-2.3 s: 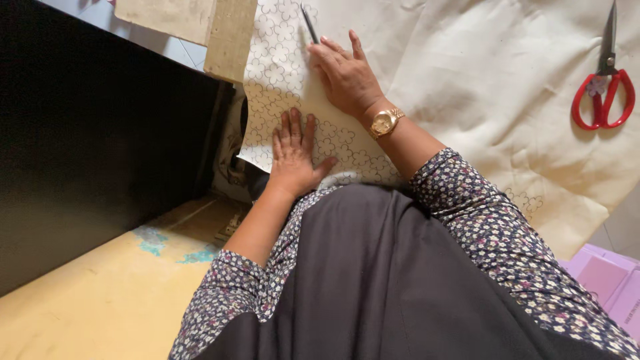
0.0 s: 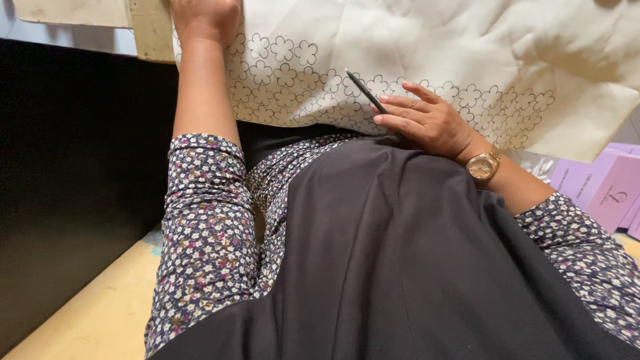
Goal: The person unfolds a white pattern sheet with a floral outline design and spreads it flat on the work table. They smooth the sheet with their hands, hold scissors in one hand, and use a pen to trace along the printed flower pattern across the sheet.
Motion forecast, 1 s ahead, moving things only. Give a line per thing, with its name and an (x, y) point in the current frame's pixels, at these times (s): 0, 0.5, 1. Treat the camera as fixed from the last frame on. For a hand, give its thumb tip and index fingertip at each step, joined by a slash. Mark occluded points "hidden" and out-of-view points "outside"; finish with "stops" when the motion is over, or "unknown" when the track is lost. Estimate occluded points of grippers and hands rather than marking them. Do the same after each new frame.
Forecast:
white floral pattern sheet: (400, 60) (409, 64) (427, 67)
black pen: (368, 94) (387, 109) (421, 110)
right hand: (388, 126)/(376, 117) (411, 132)/(396, 128) (438, 142)/(427, 134)

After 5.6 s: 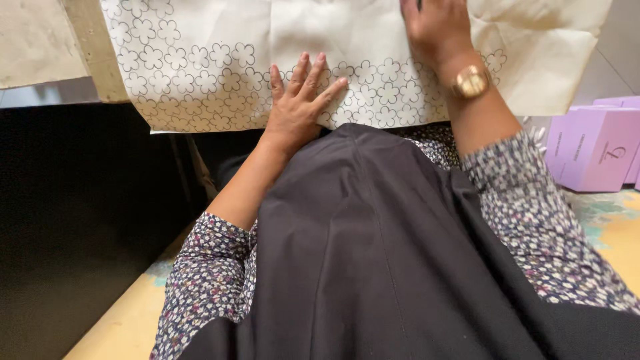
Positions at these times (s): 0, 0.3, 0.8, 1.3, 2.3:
white floral pattern sheet: (350, 55) (350, 58) (353, 51) (337, 70) (344, 62)
black pen: (419, 4) (513, 28) (607, 68) stops
left hand: (316, 109)/(345, 81) (316, 111)/(343, 81) (323, 101)/(351, 80) (309, 106)/(337, 78) (309, 108)/(333, 74)
right hand: (415, 10)/(412, 3) (472, 75)/(494, 52) (573, 60)/(611, 57) (573, 62)/(616, 49) (576, 79)/(606, 61)

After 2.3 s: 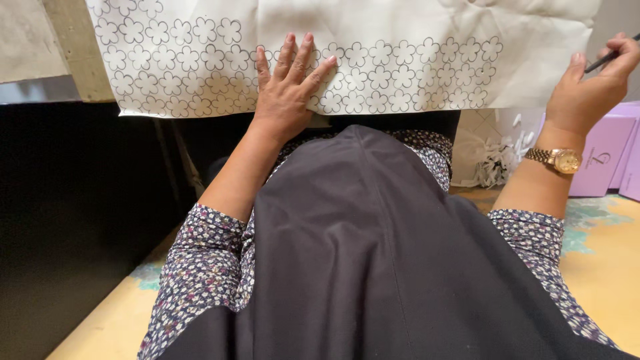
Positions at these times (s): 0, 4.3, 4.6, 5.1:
white floral pattern sheet: (345, 50) (319, 7) stops
black pen: (608, 57) outside outside outside
left hand: (309, 97)/(334, 60) (166, 57)/(130, 61) (158, 35)/(121, 40) (125, 17)/(119, 42)
right hand: (576, 69)/(606, 50) outside outside outside

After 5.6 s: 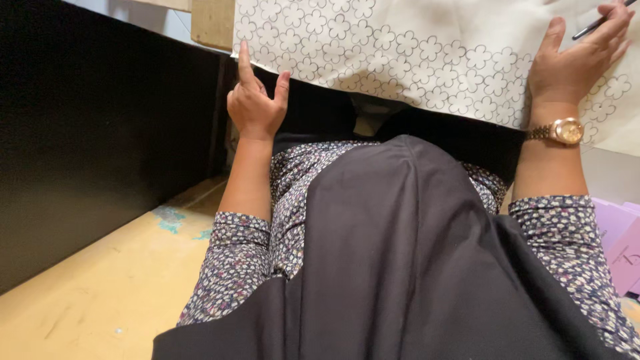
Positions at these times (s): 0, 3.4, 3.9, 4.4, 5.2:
white floral pattern sheet: (430, 55) (452, 63) (445, 59) (430, 55) (419, 52)
black pen: (596, 24) hidden hidden hidden (602, 117)
left hand: (286, 74)/(239, 43) (461, 108)/(455, 70) (487, 119)/(477, 80) (486, 127)/(493, 79) (476, 131)/(499, 73)

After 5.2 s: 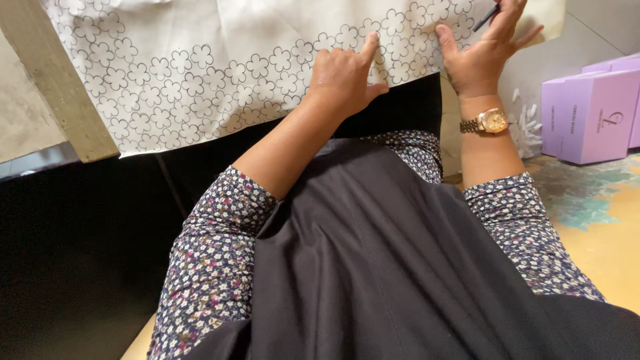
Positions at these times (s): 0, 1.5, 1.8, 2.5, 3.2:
white floral pattern sheet: (295, 50) (293, 50) (312, 46) (311, 36) (314, 35)
black pen: (487, 17) hidden outside outside outside
left hand: (384, 91)/(371, 31) (275, 118)/(224, 58) (213, 78)/(167, 56) (141, 53)/(83, 67) (143, 55)/(83, 62)

